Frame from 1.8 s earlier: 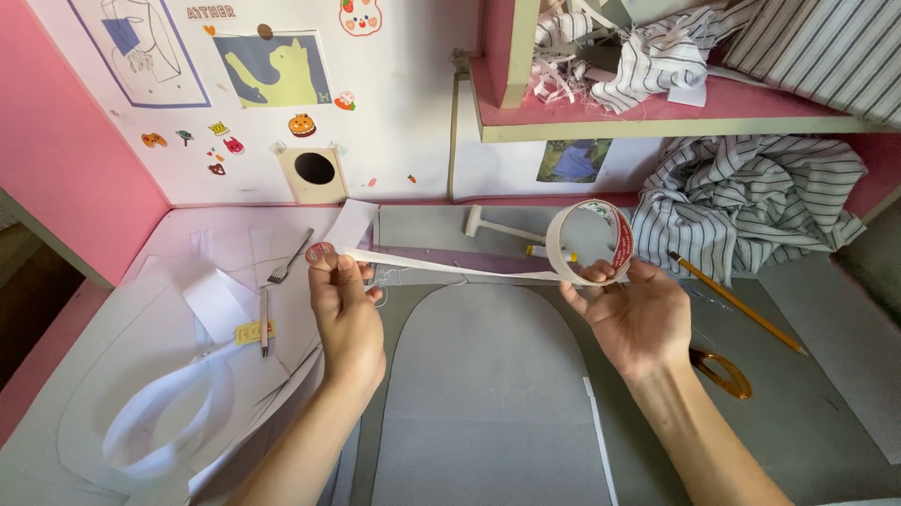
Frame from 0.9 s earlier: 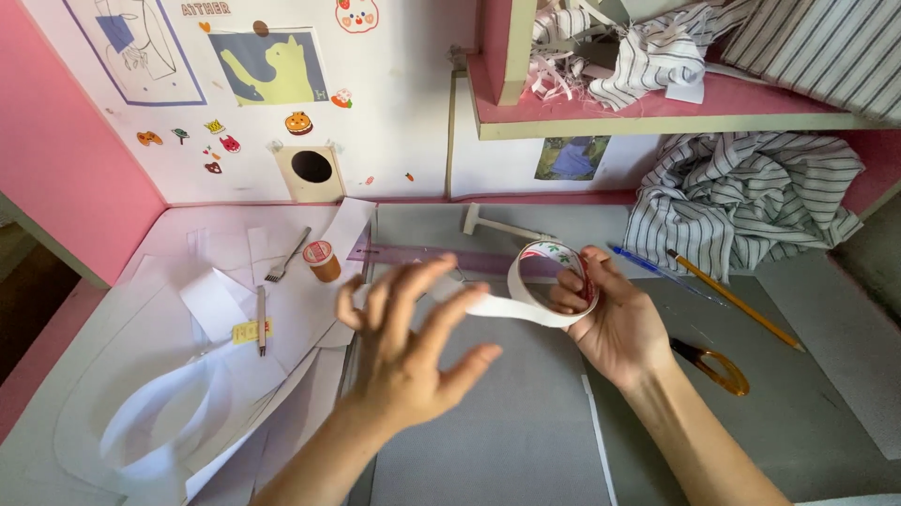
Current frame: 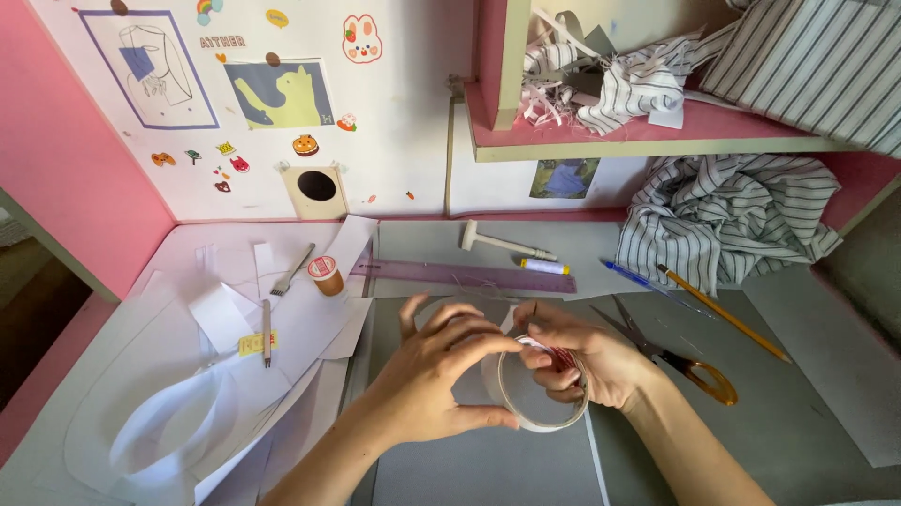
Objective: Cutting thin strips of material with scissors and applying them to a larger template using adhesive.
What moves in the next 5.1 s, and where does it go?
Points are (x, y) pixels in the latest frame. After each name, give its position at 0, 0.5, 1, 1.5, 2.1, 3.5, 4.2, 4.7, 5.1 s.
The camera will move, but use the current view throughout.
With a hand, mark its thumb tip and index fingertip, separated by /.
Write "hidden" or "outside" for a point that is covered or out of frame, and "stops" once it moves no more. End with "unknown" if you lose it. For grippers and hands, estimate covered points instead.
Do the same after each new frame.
roll of white double-sided tape: (542, 384) (597, 429) (643, 409) (651, 385) (643, 384) (506, 308) (493, 329) (485, 331) (396, 233)
orange-handled scissors: (669, 360) (669, 360) (669, 360) (669, 360) (669, 360) (661, 371) (635, 355) (642, 354) (677, 352)
white tape strip: (493, 377) (525, 391) (564, 352) (585, 326) (576, 336) (486, 220) (522, 227) (514, 230) (453, 179)
thin white thread scrap: hidden (467, 307) (433, 295) (428, 229) (252, 274) hidden hidden hidden hidden
left hand: (521, 428)/(518, 350) (485, 372)/(495, 327) (409, 288)/(413, 290) (388, 161)/(397, 166) (257, 208)/(265, 177) (499, 329)/(488, 208) (497, 362)/(513, 238) (484, 357)/(500, 238) (423, 260)/(439, 212)
right hand: (529, 336)/(521, 331) (549, 382)/(526, 373) (623, 353)/(565, 329) (636, 321)/(578, 287) (630, 318)/(560, 294) (672, 405)/(679, 339) (675, 402)/(628, 334) (658, 394)/(623, 322) (664, 376)/(688, 332)

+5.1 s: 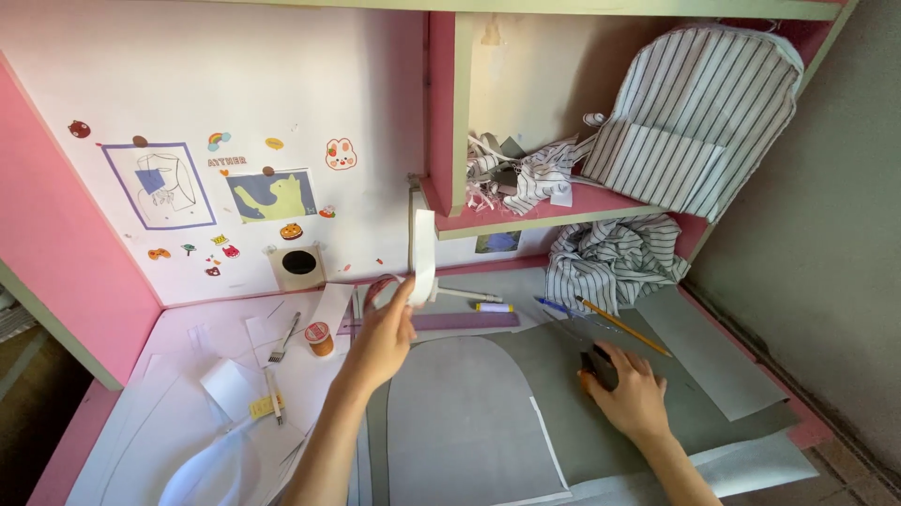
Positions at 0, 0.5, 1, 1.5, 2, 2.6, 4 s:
roll of white double-sided tape: (387, 299) (369, 311) (358, 303) (364, 304) (361, 294) stops
white tape strip: (424, 256) (402, 270) (373, 268) (381, 229) (439, 217) (430, 228) (434, 229)
left hand: (408, 316)/(416, 280) (409, 316)/(396, 270) (394, 294)/(368, 268) (393, 260)/(374, 230) (429, 240)/(430, 245) (436, 244)/(427, 281) (439, 241)/(440, 244)

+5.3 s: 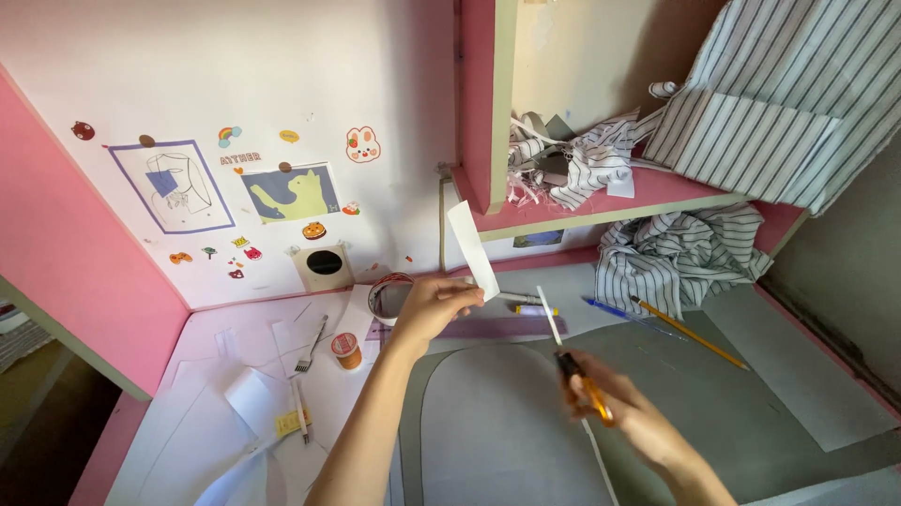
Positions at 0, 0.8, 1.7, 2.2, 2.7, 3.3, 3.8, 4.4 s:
orange-handled scissors: (569, 365) (503, 350) (500, 350) (501, 352) (500, 352) (499, 356) (505, 354) (532, 396)
left hand: (482, 293)/(485, 300) (481, 299)/(471, 283) (473, 302)/(441, 284) (471, 303)/(441, 284) (470, 305)/(442, 288) (457, 268)/(464, 274) (470, 276)/(474, 276) (477, 281)/(474, 272)
right hand: (576, 386)/(554, 357) (507, 367)/(490, 367) (502, 367)/(486, 337) (504, 373)/(491, 345) (508, 378)/(492, 346) (501, 381)/(493, 343) (512, 364)/(485, 358) (544, 411)/(507, 394)

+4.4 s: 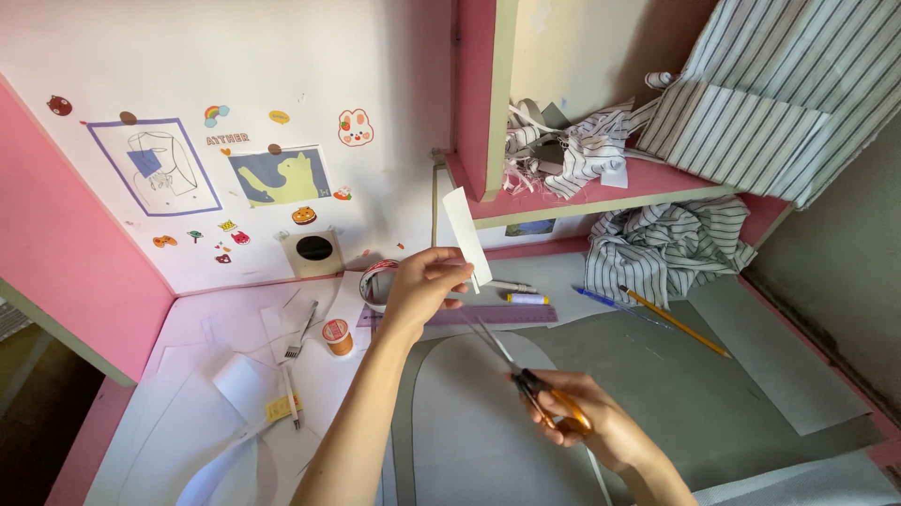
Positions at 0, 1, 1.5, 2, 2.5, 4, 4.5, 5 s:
orange-handled scissors: (525, 381) (494, 310) (490, 303) (488, 303) (488, 305) (523, 334) (515, 307) (518, 310)
left hand: (472, 267)/(469, 258) (475, 275)/(456, 259) (475, 275)/(450, 261) (474, 276)/(447, 260) (474, 275)/(447, 261) (461, 254)/(430, 239) (448, 217)/(450, 219) (448, 209)/(451, 217)
right hand: (538, 396)/(500, 379) (495, 324)/(478, 317) (491, 320)/(475, 310) (487, 320)/(474, 314) (487, 321)/(475, 308) (536, 350)/(507, 347) (522, 322)/(506, 325) (532, 328)/(501, 320)

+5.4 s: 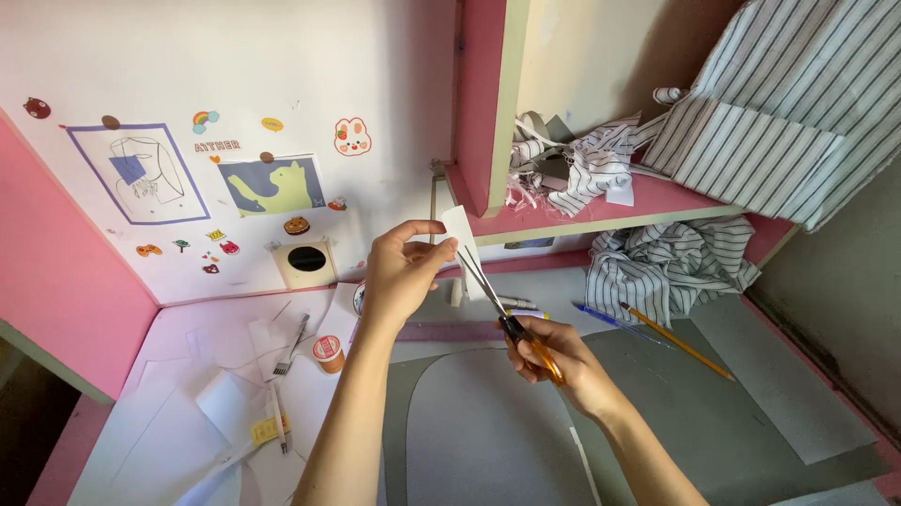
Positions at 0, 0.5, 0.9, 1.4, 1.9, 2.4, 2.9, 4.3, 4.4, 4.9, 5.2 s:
orange-handled scissors: (511, 326) (493, 313) (474, 295) (473, 297) (471, 291) (471, 292) (472, 294) (474, 296) (472, 296) (471, 292) (469, 279)
white tape strip: (465, 250) (465, 244) (463, 240) (459, 235) (460, 236) (459, 235) (461, 236) (457, 235) stops
left hand: (454, 241)/(448, 236) (450, 241)/(449, 231) (440, 230)/(439, 226) (445, 228)/(447, 228) (441, 230)/(443, 225) (433, 222)/(433, 214) (443, 226)/(444, 221) (439, 226)/(440, 222) stops
right hand: (517, 344)/(495, 338) (499, 328)/(482, 335) (476, 313)/(457, 304) (476, 315)/(454, 299) (470, 309)/(454, 288) (469, 311)/(457, 285) (469, 311)/(459, 284) (470, 317)/(468, 286) (464, 316)/(456, 288) (467, 299)/(452, 314) (463, 283)/(457, 313)

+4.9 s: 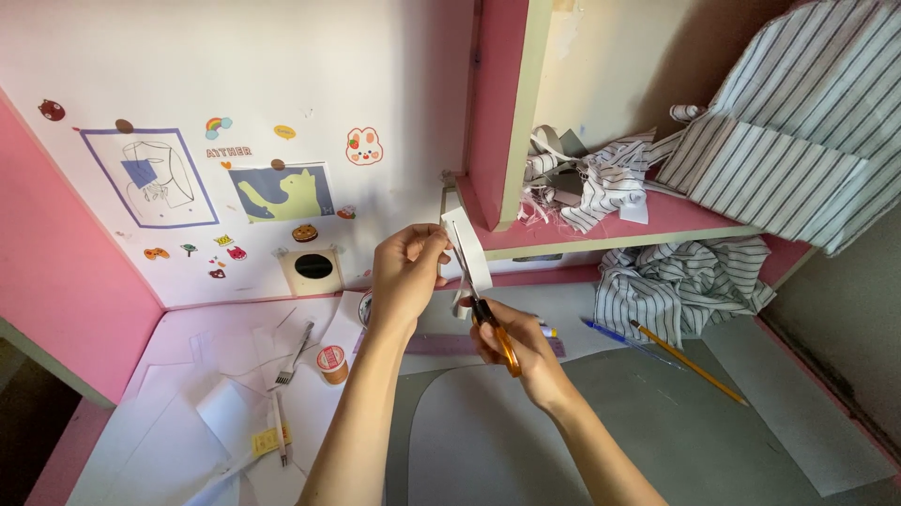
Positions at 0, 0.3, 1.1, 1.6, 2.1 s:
orange-handled scissors: (481, 309) (481, 296) (474, 281) (470, 278) (467, 287)
right hand: (478, 317)/(462, 331) (474, 300)/(467, 330) (463, 293)/(460, 314) (461, 294)/(450, 296) (461, 305)/(450, 306)

